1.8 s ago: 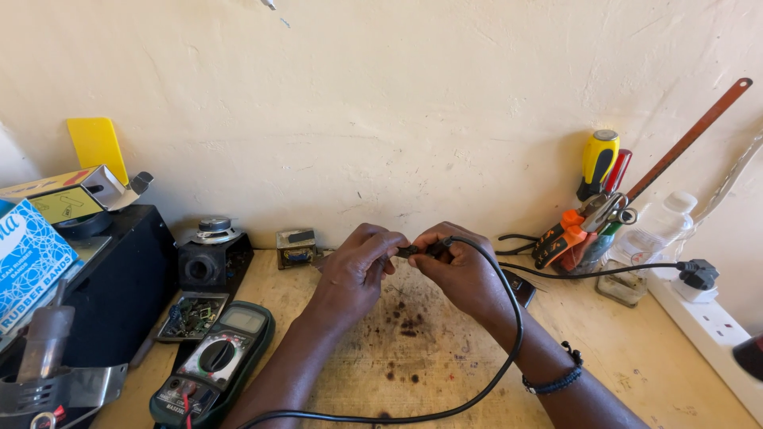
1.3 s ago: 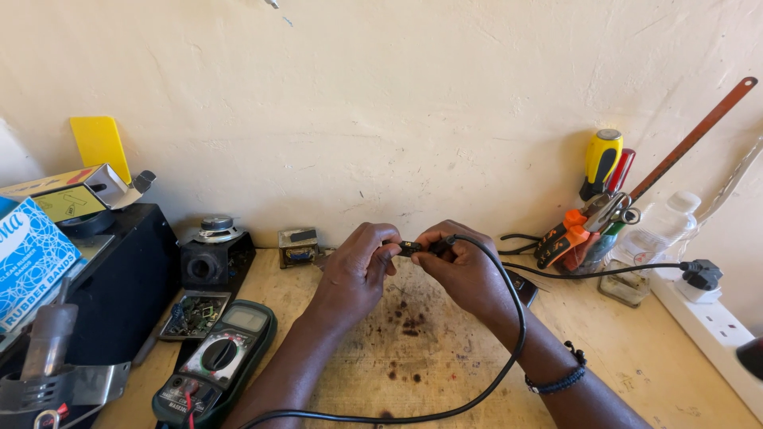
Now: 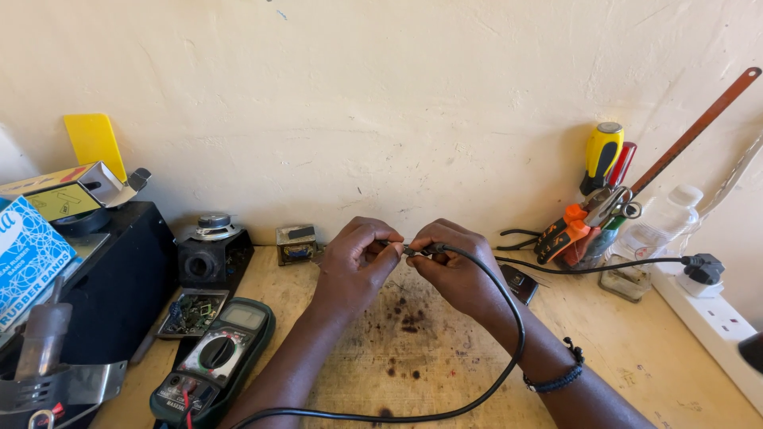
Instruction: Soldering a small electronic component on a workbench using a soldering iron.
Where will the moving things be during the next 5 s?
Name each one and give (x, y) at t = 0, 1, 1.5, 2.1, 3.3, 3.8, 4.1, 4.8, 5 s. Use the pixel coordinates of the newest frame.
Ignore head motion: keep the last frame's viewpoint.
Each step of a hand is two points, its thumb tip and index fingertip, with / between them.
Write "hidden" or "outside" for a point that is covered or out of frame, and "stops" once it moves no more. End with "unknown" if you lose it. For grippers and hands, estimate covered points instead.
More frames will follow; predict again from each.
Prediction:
black soldering iron: (430, 249) (453, 219) (473, 218) (459, 221) (457, 223) (460, 210) (477, 209) (473, 210) (433, 225)
small black electronic component: (407, 249) (387, 240) (398, 260) (397, 264) (397, 265) (396, 263) (397, 264) (357, 232) (348, 238)
brown sandpaper piece: (318, 256) (318, 256) (318, 256) (318, 256) (318, 256) (318, 256) (318, 256) (362, 264) (360, 269)
left hand: (394, 244)/(397, 240) (380, 244)/(385, 232) (389, 257)/(398, 252) (388, 261)/(398, 257) (387, 263)/(398, 260) (389, 261)/(397, 257) (387, 262)/(396, 257) (351, 234)/(351, 223) (343, 241)/(341, 233)
right hand: (412, 253)/(411, 248) (431, 225)/(432, 217) (474, 201)/(478, 195) (449, 207)/(459, 210) (443, 209)/(461, 215) (451, 211)/(467, 197) (481, 194)/(490, 199) (471, 198)/(487, 200) (423, 222)/(437, 222)

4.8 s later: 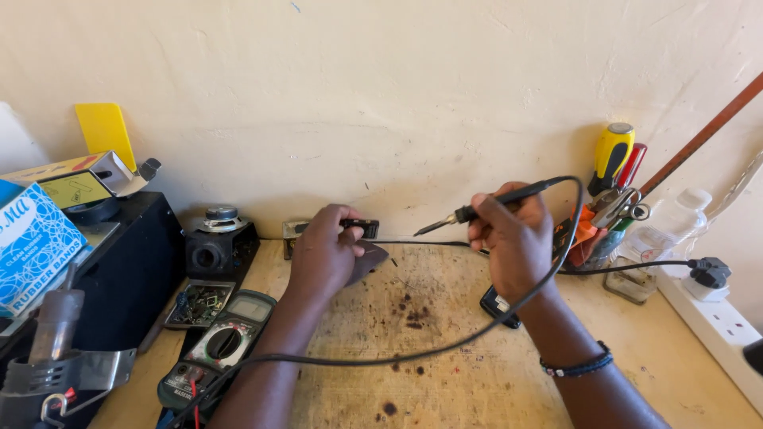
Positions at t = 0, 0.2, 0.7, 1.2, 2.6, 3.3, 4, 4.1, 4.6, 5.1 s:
black soldering iron: (479, 209) (439, 222) (404, 221) (452, 217) (465, 242) (462, 244) (478, 225) (473, 228) stops
small black electronic component: (362, 228) (353, 234) (352, 237) (360, 232) (396, 251) (397, 251) (403, 257) stops
brown sandpaper piece: (367, 260) (365, 265) (361, 267) (363, 263) (329, 261) stops
left hand: (356, 230)/(357, 219) (348, 236)/(346, 229) (347, 242)/(343, 228) (354, 252)/(351, 228) (385, 250)/(391, 242) (386, 249)/(391, 241) (393, 255)/(398, 251) stops
right hand: (478, 196)/(494, 199) (429, 219)/(443, 220) (391, 219)/(404, 217) (440, 213)/(447, 209) (457, 236)/(466, 230) (456, 237)/(465, 230) (473, 218)/(490, 209) (466, 223)/(483, 213) (459, 224)/(476, 217) (459, 225)/(475, 218)

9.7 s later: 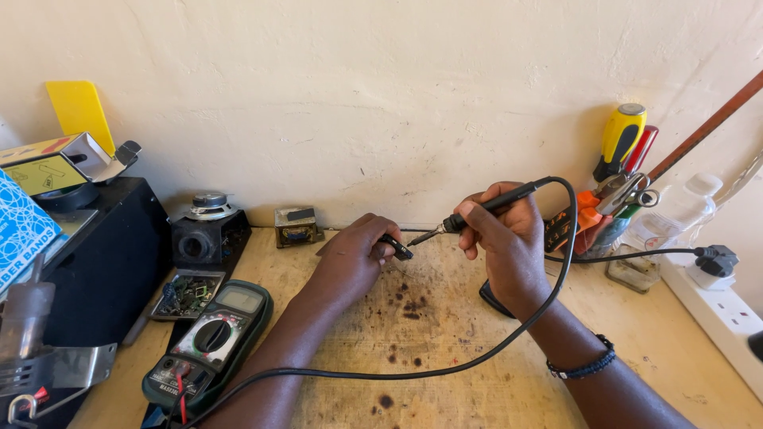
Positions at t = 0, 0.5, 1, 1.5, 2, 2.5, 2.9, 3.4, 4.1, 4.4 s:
black soldering iron: (472, 216) (468, 218) (472, 216) (470, 217) (480, 211) (484, 208) (484, 199) (482, 205) (469, 212) (467, 212)
small black electronic component: (399, 248) (399, 248) (399, 248) (400, 248) (392, 235) (399, 235) (383, 226) (383, 233) stops
left hand: (389, 246)/(397, 242) (387, 244)/(398, 240) (389, 245)/(398, 241) (387, 243)/(399, 240) (386, 241)/(390, 233) (400, 251)/(388, 244) (384, 213)/(385, 211) (378, 216)/(384, 209) (377, 218)/(388, 216) (377, 217)/(388, 216)
right hand: (468, 205)/(484, 198) (462, 210)/(479, 201) (468, 205)/(484, 198) (464, 207)/(479, 201) (477, 196)/(491, 198) (485, 189)/(500, 193) (478, 195)/(482, 189) (470, 201)/(476, 194) (452, 206)/(462, 203) (448, 207)/(459, 204)

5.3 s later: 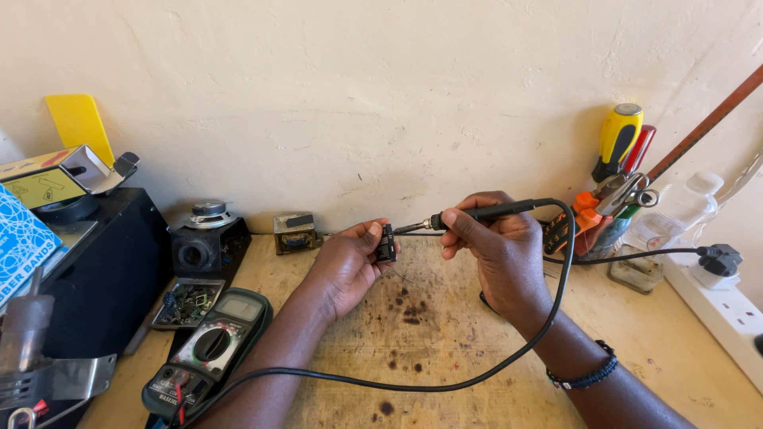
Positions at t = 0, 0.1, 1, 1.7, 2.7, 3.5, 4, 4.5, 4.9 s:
black soldering iron: (463, 217) (462, 217) (465, 215) (466, 214) (468, 234) (463, 237) stops
small black electronic component: (386, 243) (386, 243) (385, 242) (385, 242) (371, 231) (375, 232) stops
left hand: (376, 224)/(387, 222) (376, 224)/(387, 222) (376, 223)/(388, 221) (376, 222)/(388, 220) (358, 212)/(370, 208) (364, 214)/(376, 209) stops
right hand: (445, 212)/(455, 209) (445, 212)/(456, 209) (448, 210)/(458, 208) (451, 209)/(461, 208) (453, 231)/(459, 233) (447, 234)/(451, 234) stops

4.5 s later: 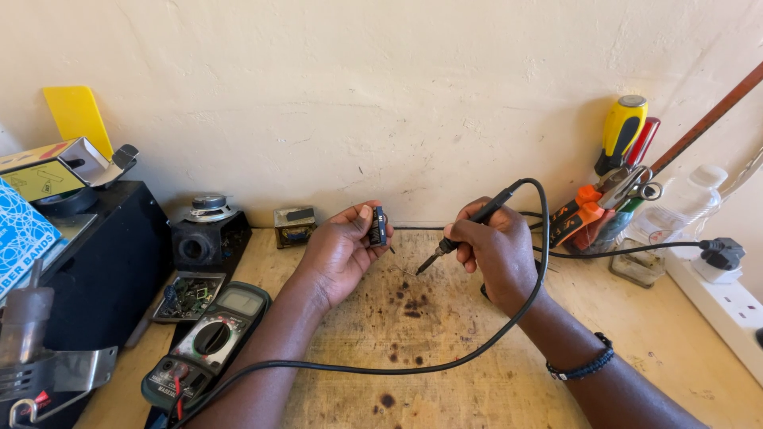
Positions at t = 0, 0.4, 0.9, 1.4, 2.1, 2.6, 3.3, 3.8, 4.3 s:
black soldering iron: (464, 231) (464, 231) (464, 231) (462, 232) (475, 207) (468, 208) stops
right hand: (448, 228)/(453, 228) (448, 228)/(452, 228) (449, 227)/(454, 227) (446, 230)/(450, 229) (466, 197)/(474, 198) (457, 199)/(462, 199) stops

